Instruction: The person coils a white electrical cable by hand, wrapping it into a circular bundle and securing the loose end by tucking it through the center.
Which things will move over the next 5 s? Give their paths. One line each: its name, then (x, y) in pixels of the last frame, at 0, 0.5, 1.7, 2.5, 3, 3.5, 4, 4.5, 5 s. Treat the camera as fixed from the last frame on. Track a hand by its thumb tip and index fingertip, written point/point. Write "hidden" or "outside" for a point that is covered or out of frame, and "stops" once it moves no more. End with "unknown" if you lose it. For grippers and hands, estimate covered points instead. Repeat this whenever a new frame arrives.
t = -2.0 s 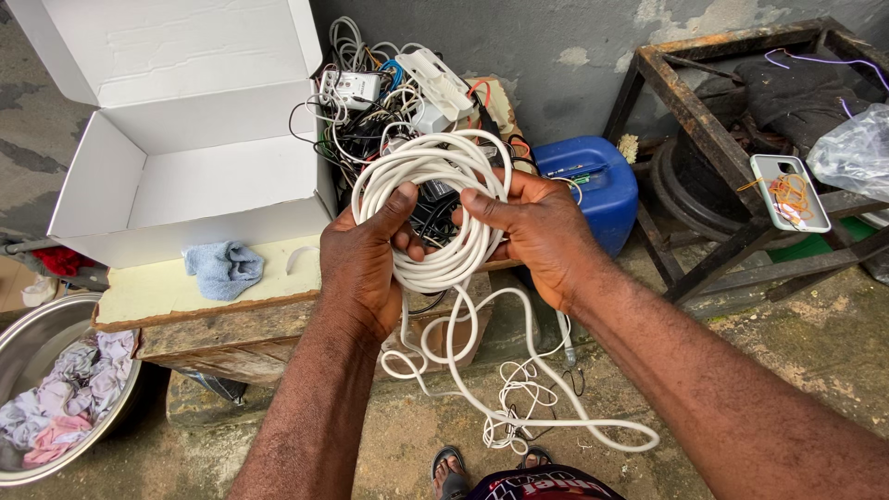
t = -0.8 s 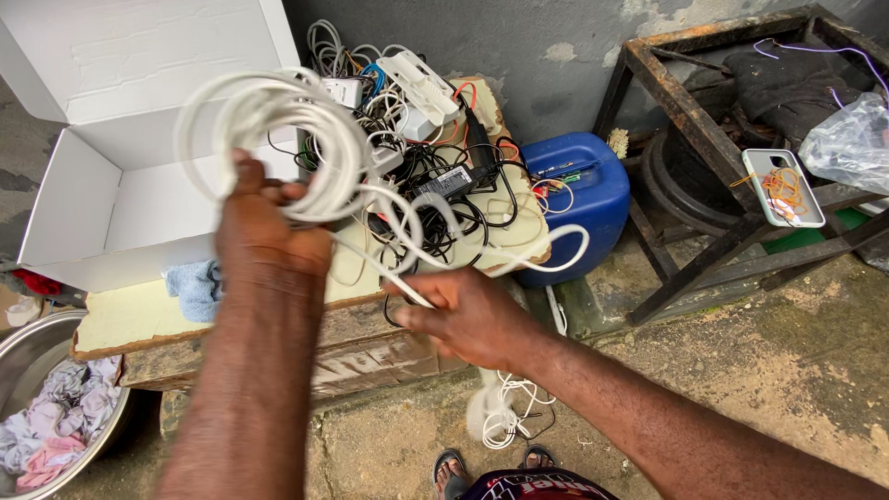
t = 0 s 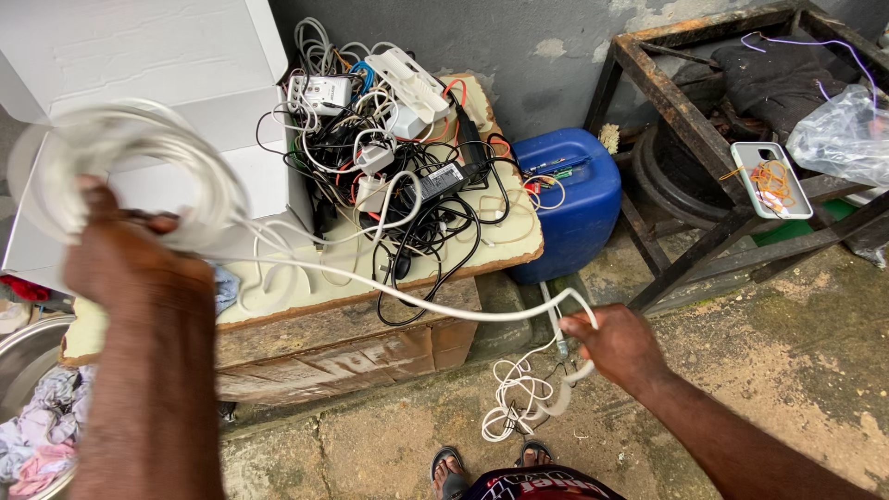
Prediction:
long white electrical cable: (136, 181) (233, 219) (325, 183) (364, 195) (361, 207) (370, 204) (384, 206) (384, 217) (412, 227)
left hand: (142, 198)/(152, 205) (187, 205)/(200, 216) (266, 168)/(294, 185) (325, 185)/(345, 188) (321, 185)/(340, 189) (343, 189)/(340, 194) (384, 201)/(367, 205) (377, 216)/(361, 208) (406, 229)/(396, 215)
right hand: (561, 323)/(570, 334) (551, 310)/(547, 292) (436, 251)/(426, 249) (436, 275)/(425, 271) (412, 299)/(400, 274) (446, 247)/(452, 215) (464, 214)/(473, 176) (442, 225)/(458, 183) (438, 227)/(447, 154)

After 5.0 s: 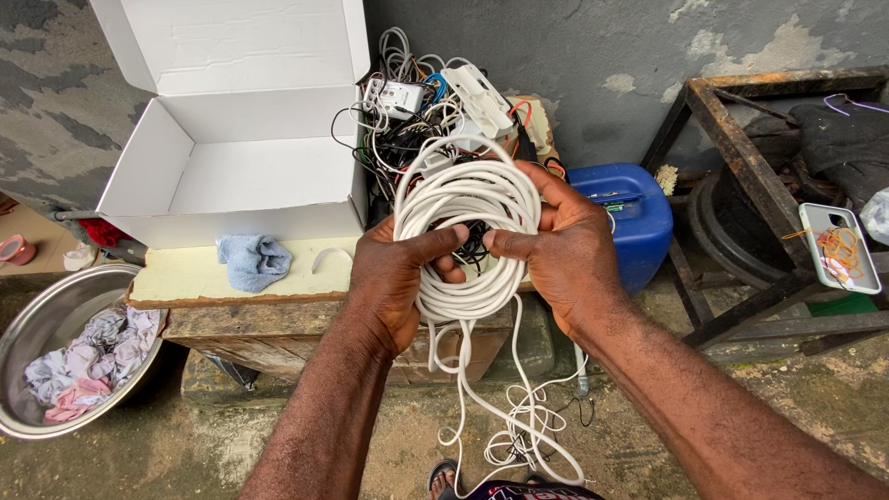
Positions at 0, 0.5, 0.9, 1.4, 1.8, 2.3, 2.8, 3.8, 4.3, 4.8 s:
long white electrical cable: (465, 233) (465, 231) (504, 240) (558, 244) (554, 271) (540, 238) (505, 227) (364, 132) (396, 150) (443, 182)
left hand: (461, 234)/(452, 219) (463, 220)/(453, 203) (504, 244)/(497, 226) (560, 225)/(561, 231) (582, 266)/(571, 263) (546, 212)/(530, 201) (524, 233)/(515, 227) (327, 134)/(335, 133) (361, 140)/(363, 141) (406, 160)/(407, 155)
right hand: (491, 237)/(511, 170) (486, 238)/(514, 164) (532, 229)/(527, 149) (575, 226)/(581, 147) (589, 238)/(560, 192) (561, 241)/(561, 173) (524, 214)/(513, 180) (482, 223)/(478, 190) (529, 208)/(521, 189) (593, 178)/(604, 162)

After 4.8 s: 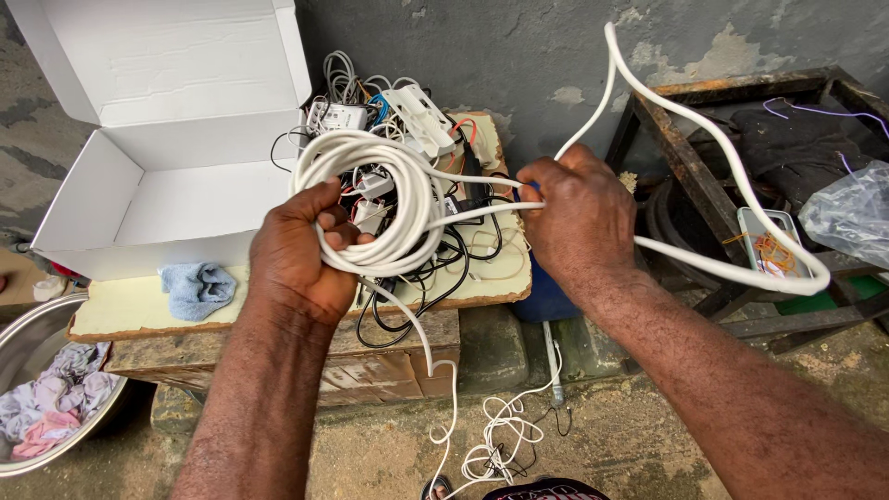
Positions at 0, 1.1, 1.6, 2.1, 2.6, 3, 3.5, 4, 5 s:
long white electrical cable: (371, 204) (293, 235) (240, 252) (290, 251) (366, 255) (415, 269) (434, 279) (429, 265) (455, 289)
left hand: (330, 185)/(333, 181) (261, 218)/(261, 226) (203, 231)/(206, 247) (261, 229)/(257, 237) (358, 229)/(348, 234) (423, 249)/(405, 235) (432, 249)/(421, 248) (383, 226)/(407, 225) (452, 249)/(456, 248)
right hand: (520, 193)/(530, 177) (542, 192)/(510, 190) (595, 262)/(575, 228) (583, 239)/(571, 208) (539, 250)/(602, 274) (510, 212)/(535, 229) (503, 220)/(535, 242) (517, 241)/(542, 266) (461, 273)/(469, 260)

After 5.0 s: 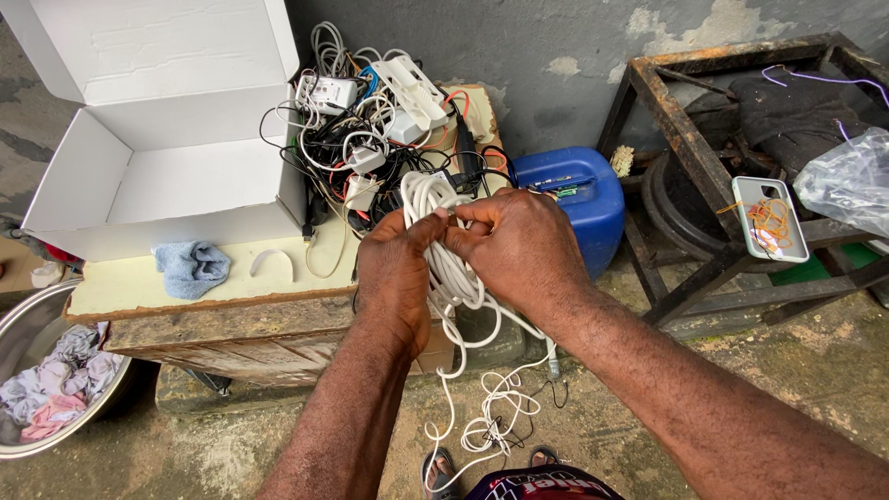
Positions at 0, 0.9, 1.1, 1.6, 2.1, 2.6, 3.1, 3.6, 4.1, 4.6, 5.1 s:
long white electrical cable: (444, 257) (436, 241) (451, 269) (465, 301) (545, 302) (505, 334) (523, 271) (519, 279) (466, 322) (465, 331) (476, 325)
left hand: (441, 217)/(446, 216) (355, 201)/(357, 214) (430, 214)/(420, 223) (412, 300)/(380, 281) (485, 245)/(500, 238) (444, 203)/(451, 199) (470, 192)/(485, 189) (489, 234)/(488, 237) (422, 257)/(437, 264) (392, 264)/(407, 286) (371, 273)/(360, 291)
right hand: (450, 241)/(458, 228) (519, 200)/(506, 172) (484, 214)/(469, 187) (567, 130)/(536, 111) (672, 89)/(621, 80) (620, 244)/(605, 219) (556, 246)/(576, 184) (532, 223)/(530, 196) (462, 259)/(461, 207) (544, 171)/(552, 165) (562, 204)/(544, 212)

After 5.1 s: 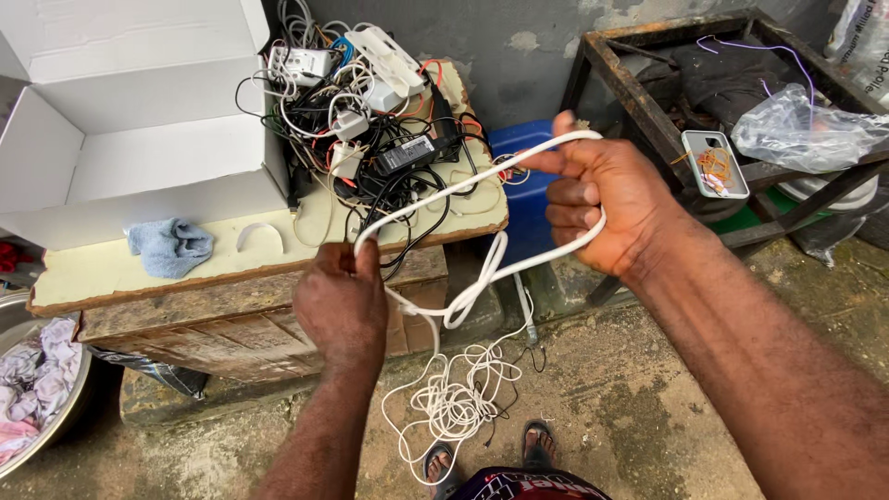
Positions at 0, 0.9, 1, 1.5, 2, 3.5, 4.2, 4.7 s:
long white electrical cable: (479, 271) (578, 279) (551, 293) (498, 257) (497, 248) (337, 272) (393, 261) (400, 266)
left hand: (367, 236)/(356, 258) (512, 214)/(498, 230) (582, 233)/(580, 240) (456, 226)/(462, 237) (482, 190)/(486, 205) (231, 166)/(275, 196) (384, 221)/(399, 237) (395, 204)/(404, 242)
right hand: (553, 139)/(536, 150) (654, 84)/(607, 97) (640, 86)/(598, 98) (657, 111)/(641, 109) (504, 205)/(486, 175) (404, 301)/(407, 304) (462, 223)/(439, 198) (409, 248)/(394, 242)

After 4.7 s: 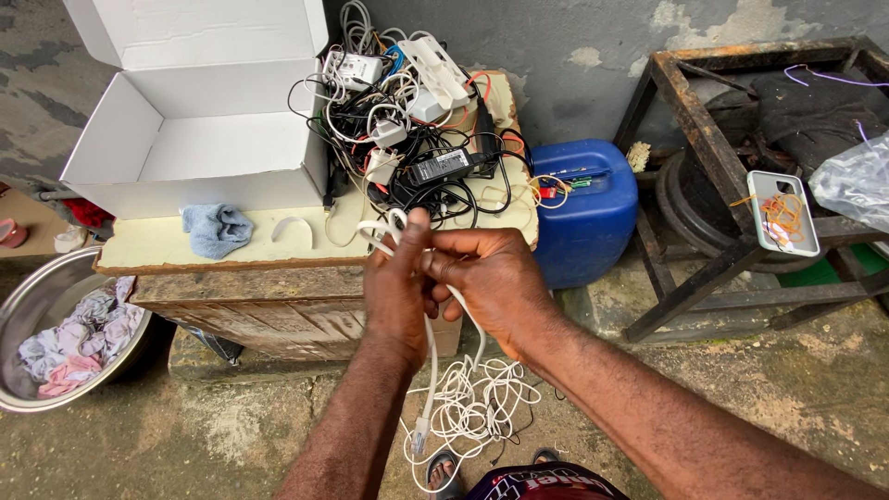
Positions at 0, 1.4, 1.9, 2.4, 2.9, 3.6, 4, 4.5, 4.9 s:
long white electrical cable: (417, 278) (308, 263) (430, 292) (402, 246) (355, 271) (311, 275) (327, 272) (376, 290) (382, 294)
left hand: (422, 217)/(425, 255) (232, 207)/(254, 205) (463, 267)/(468, 264) (379, 227)/(389, 244) (375, 229)/(391, 243) (313, 235)/(351, 243) (341, 229)/(394, 248) (362, 233)/(388, 239) (360, 238)/(393, 249)
right hand: (428, 262)/(416, 253) (412, 301)/(409, 286) (475, 240)/(467, 234) (463, 270)/(441, 246) (395, 296)/(390, 287) (352, 310)/(341, 275) (364, 301)/(356, 282) (394, 312)/(381, 281) (409, 315)/(394, 287)

